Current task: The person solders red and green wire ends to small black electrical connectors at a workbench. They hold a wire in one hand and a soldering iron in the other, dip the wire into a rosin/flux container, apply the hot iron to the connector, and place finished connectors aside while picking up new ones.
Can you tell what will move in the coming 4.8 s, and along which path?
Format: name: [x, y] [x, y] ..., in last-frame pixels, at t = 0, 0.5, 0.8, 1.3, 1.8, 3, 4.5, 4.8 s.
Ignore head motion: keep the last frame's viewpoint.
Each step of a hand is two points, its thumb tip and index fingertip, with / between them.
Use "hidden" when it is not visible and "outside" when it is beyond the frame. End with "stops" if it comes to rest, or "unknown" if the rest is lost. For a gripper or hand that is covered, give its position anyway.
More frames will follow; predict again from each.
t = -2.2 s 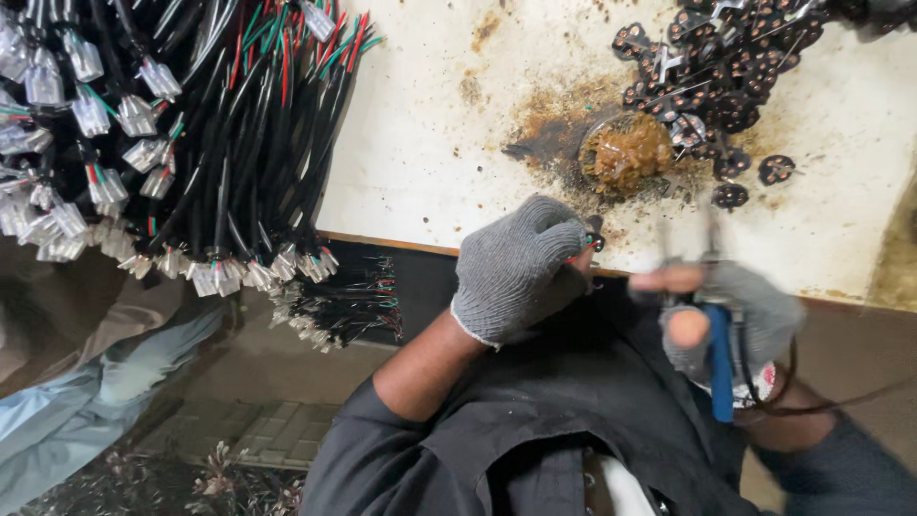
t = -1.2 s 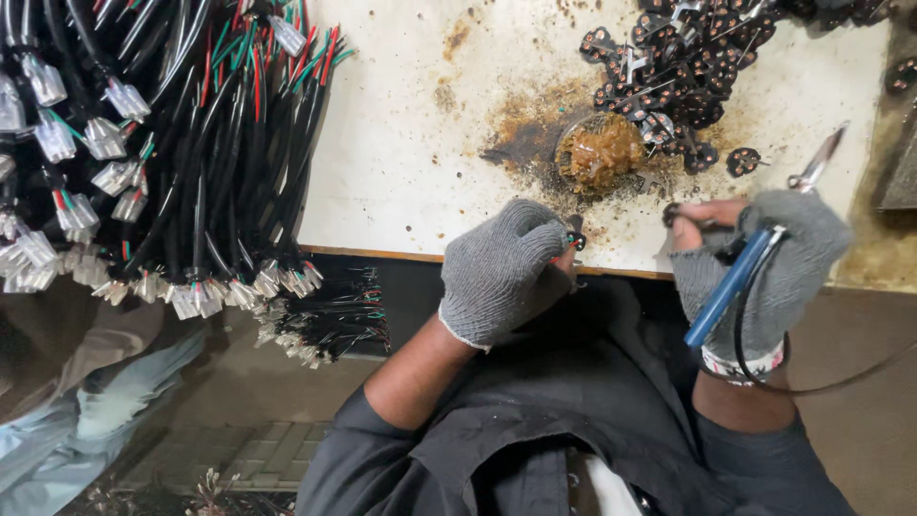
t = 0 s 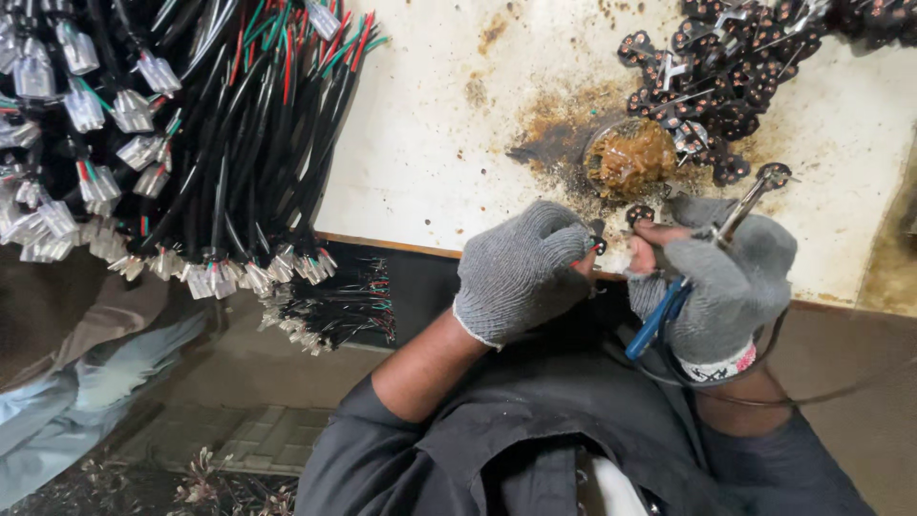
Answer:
blue-handled soldering iron: [695, 269] [665, 287] [644, 283] [726, 286] [683, 260] [714, 288] [698, 283] [697, 288]
black cable with red and green wires: [592, 249] [593, 265] [573, 253] [563, 100] outside hidden hidden hidden
left hand: [592, 249]/[584, 246] [586, 253]/[572, 254] [580, 265]/[569, 242] [618, 144]/[622, 66] [419, 204]/[425, 196] [535, 318]/[530, 314] [573, 287]/[570, 280] [588, 298]/[582, 286]
right hand: [634, 237]/[650, 238] [607, 261]/[619, 250] [602, 263]/[597, 246] [724, 251]/[712, 218] [645, 233]/[648, 239] [613, 289]/[623, 286] [598, 283]/[614, 281] [603, 284]/[614, 278]

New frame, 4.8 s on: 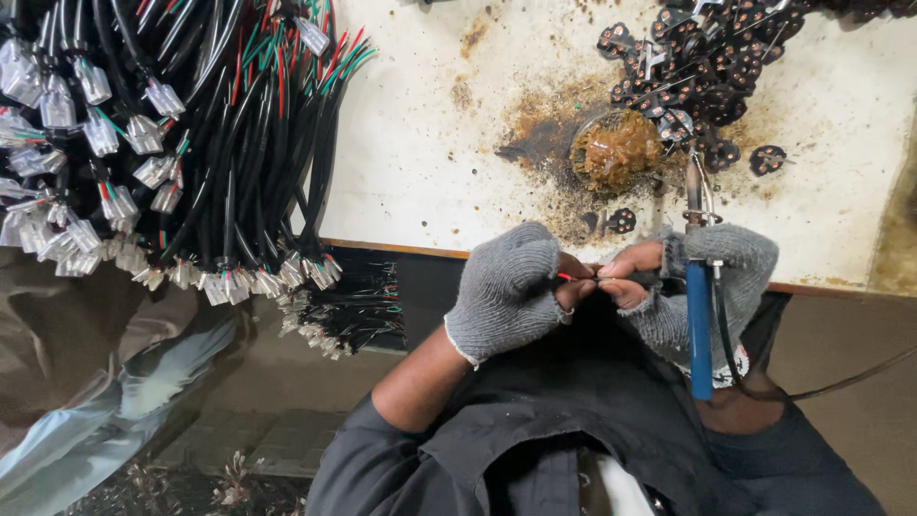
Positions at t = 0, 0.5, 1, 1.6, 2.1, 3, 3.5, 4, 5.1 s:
blue-handled soldering iron: [696, 275] [727, 250] [684, 256] [681, 317] [676, 329] [680, 336] [661, 330] [725, 308] [712, 269]
black cable with red and green wires: [565, 278] [514, 162] [536, 157] [570, 261] [576, 263] [582, 259] [585, 259] [580, 258] [571, 265]
small round black connector: [620, 221] [618, 217] [618, 220] [598, 236] stops
left hand: [585, 290]/[578, 278] [550, 170]/[527, 176] [572, 164]/[543, 159] [586, 278]/[575, 255] [584, 278]/[573, 254] [589, 280]/[576, 251] [591, 276]/[579, 244] [593, 275]/[581, 247] [594, 284]/[582, 248]
right hand: [601, 276]/[613, 269] [644, 223]/[673, 228] [628, 244]/[632, 238] [639, 326]/[661, 270] [643, 313]/[648, 292] [656, 323]/[648, 301] [635, 324]/[632, 302] [689, 292]/[706, 271] [618, 263]/[633, 252]

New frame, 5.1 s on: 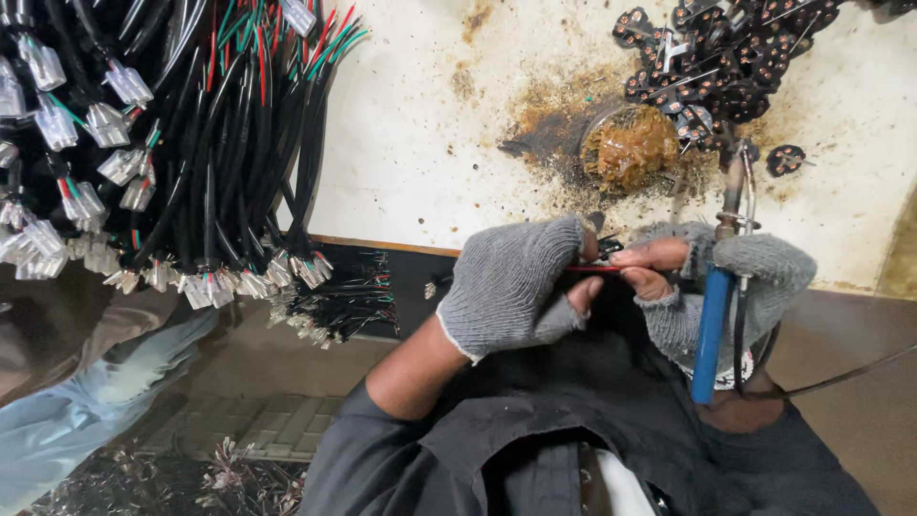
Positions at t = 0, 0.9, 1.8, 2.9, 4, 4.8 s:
blue-handled soldering iron: [722, 275] [711, 269] [737, 305] [739, 259] [659, 276] [665, 272]
black cable with red and green wires: [576, 268] [576, 273] [564, 285] [533, 158] [583, 254] [587, 239]
small round black connector: [609, 249] [594, 220] [586, 229] [549, 85] [598, 251] [599, 239]
left hand: [601, 289]/[590, 253] [583, 292]/[579, 271] [597, 298]/[572, 299] [570, 161]/[553, 159] [587, 276]/[569, 270] [588, 257]/[572, 250]
right hand: [624, 265]/[640, 255] [612, 275]/[648, 257] [639, 276]/[698, 253] [643, 237]/[733, 242] [604, 258]/[604, 234] [601, 261]/[615, 236]

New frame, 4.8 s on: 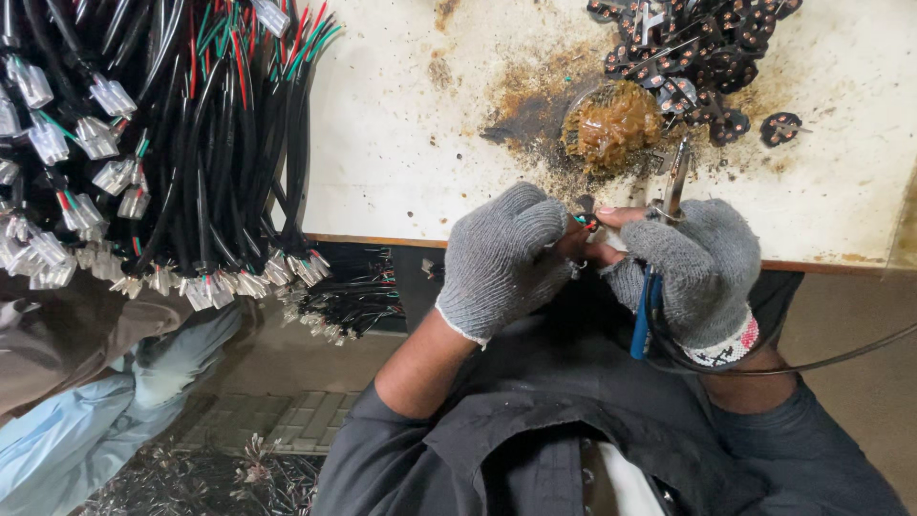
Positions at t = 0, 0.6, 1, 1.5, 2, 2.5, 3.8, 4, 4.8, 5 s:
blue-handled soldering iron: [659, 252] [667, 318] [657, 316] [670, 316] [657, 317] [673, 321] [680, 335] [681, 334] [706, 253] [704, 223]
small round black connector: [779, 129] [779, 129] [779, 129] [779, 129] [779, 129] [779, 129] [779, 129] [779, 129] [648, 233] [649, 203]
right hand: [594, 245]/[606, 218] [623, 306]/[633, 283] [628, 315]/[628, 289] [640, 294]/[635, 275] [628, 307]/[624, 287] [639, 301]/[635, 285] [643, 308]/[634, 290] [637, 306]/[627, 291] [658, 243]/[666, 231] [661, 212]/[665, 200]

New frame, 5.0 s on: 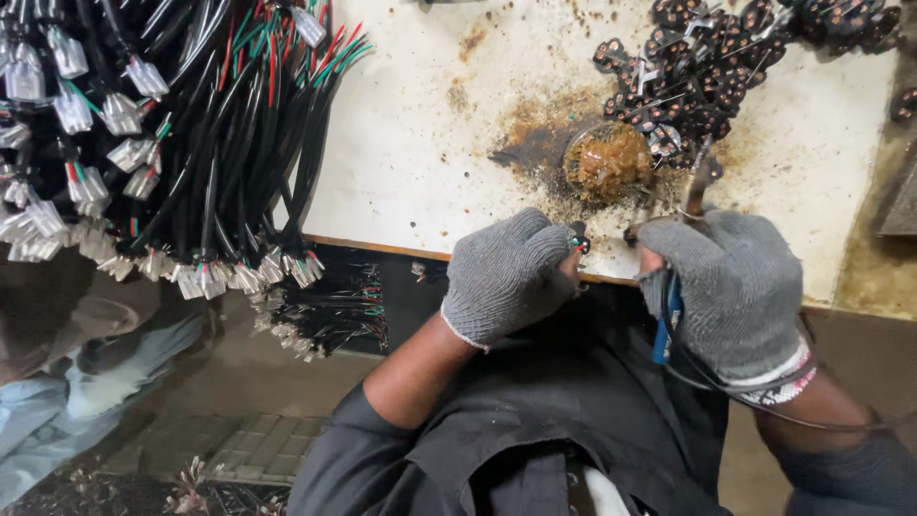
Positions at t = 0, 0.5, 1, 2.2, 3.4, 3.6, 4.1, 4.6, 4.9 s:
blue-handled soldering iron: [679, 258] [637, 308] [678, 285] [656, 261] [711, 335] [665, 324] [702, 289] [698, 284] [694, 278]
black cable with red and green wires: [573, 244] [573, 246] [570, 248] outside stops
black cable with red and green wires: hidden hidden hidden hidden [539, 339] [556, 315] [574, 285] [569, 275] [552, 274]
small round black connector: [633, 235] [608, 258] [618, 229] stops
left hand: [577, 254]/[559, 257] [574, 251]/[558, 255] [572, 260]/[559, 250] [376, 178]/[375, 184] [514, 368]/[515, 346] [566, 333]/[571, 293] [581, 296]/[573, 287] [574, 284]/[572, 267] [580, 288]/[576, 272]
right hand: [642, 245]/[646, 234] [615, 309]/[599, 310] [589, 269]/[614, 229] [602, 240]/[626, 244] [625, 302]/[626, 296] [585, 305]/[590, 294] [610, 289]/[661, 269] [614, 291]/[678, 266] [601, 277]/[610, 268]

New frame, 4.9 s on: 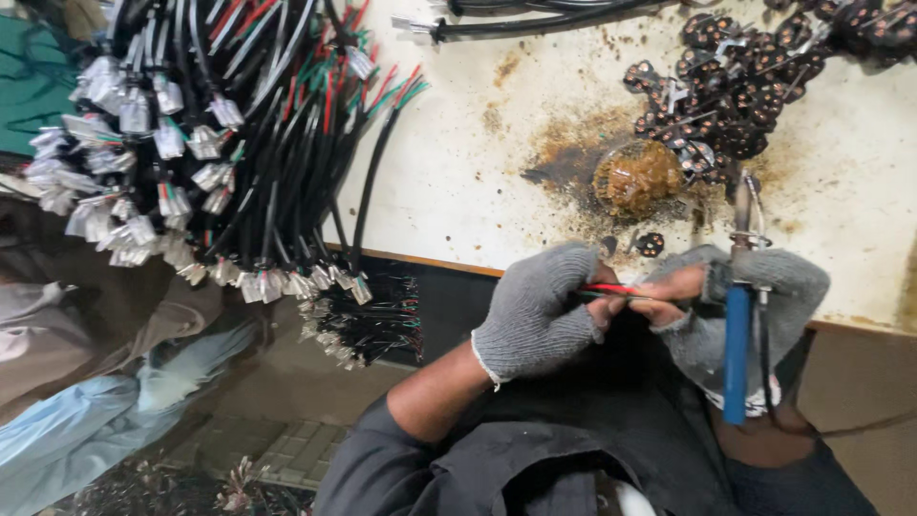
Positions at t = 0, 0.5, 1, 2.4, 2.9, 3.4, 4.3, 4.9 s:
blue-handled soldering iron: [739, 297] [734, 303] [730, 286] [709, 358] [691, 366] [710, 365] [702, 361] [727, 286]
black cable with red and green wires: [587, 290] [594, 292] [549, 206] [609, 280] [611, 284] [614, 281] stops
small round black connector: [649, 245] [649, 245] [650, 244] [631, 264] stops
left hand: [615, 304]/[611, 288] [611, 307]/[610, 294] [579, 214]/[562, 209] [617, 299]/[603, 273] [615, 299]/[603, 272] [619, 302]/[604, 270] [619, 300]/[606, 267] [619, 293]/[605, 271]
right hand: [639, 294]/[649, 285] [635, 294]/[658, 288] [664, 263]/[687, 257] [666, 357]/[681, 328] [664, 355]/[665, 343] [673, 342]/[677, 322] [667, 344]/[671, 326] [657, 296]/[716, 262]

